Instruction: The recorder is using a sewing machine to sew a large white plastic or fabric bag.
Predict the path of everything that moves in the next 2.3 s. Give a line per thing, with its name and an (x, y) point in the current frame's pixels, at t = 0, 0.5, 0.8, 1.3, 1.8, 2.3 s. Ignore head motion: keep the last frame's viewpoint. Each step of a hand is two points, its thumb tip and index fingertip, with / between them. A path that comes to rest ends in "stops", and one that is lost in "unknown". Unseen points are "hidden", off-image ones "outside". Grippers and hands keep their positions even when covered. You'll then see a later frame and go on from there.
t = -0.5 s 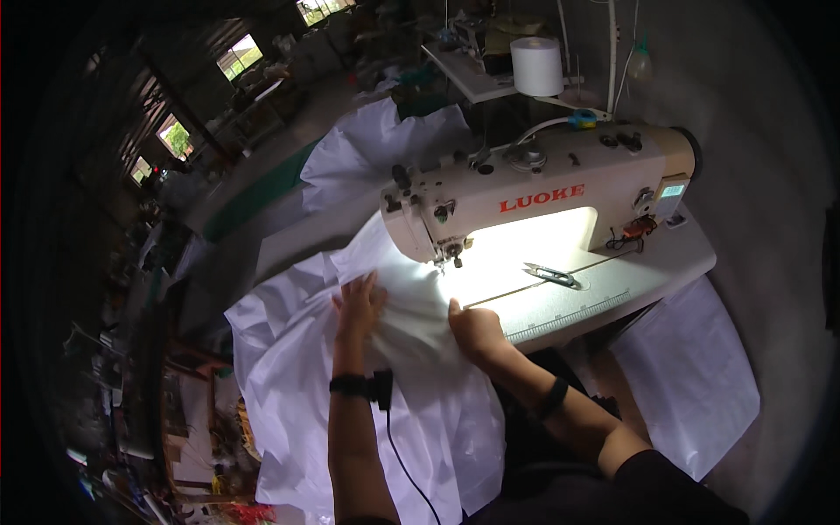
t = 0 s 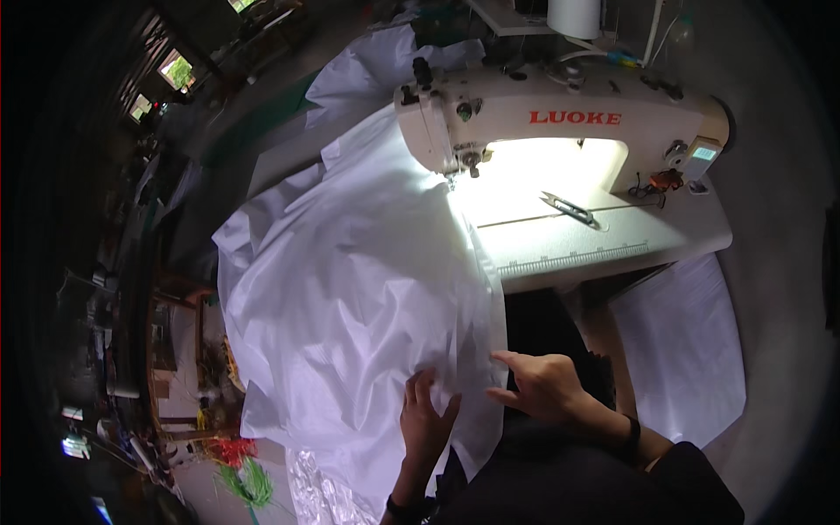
large white fabric bag: (361, 291) (358, 299) stops
left hand: (453, 396)/(430, 374) (419, 427)/(423, 422) (450, 426)/(452, 419) (454, 419)/(454, 417) (460, 425)/(467, 417) (477, 418)/(477, 415)
right hand: (499, 384)/(507, 367) (493, 451)/(495, 445) (458, 467)/(463, 461) (485, 446)/(501, 429) (489, 466)/(495, 461) (478, 391)/(463, 383)

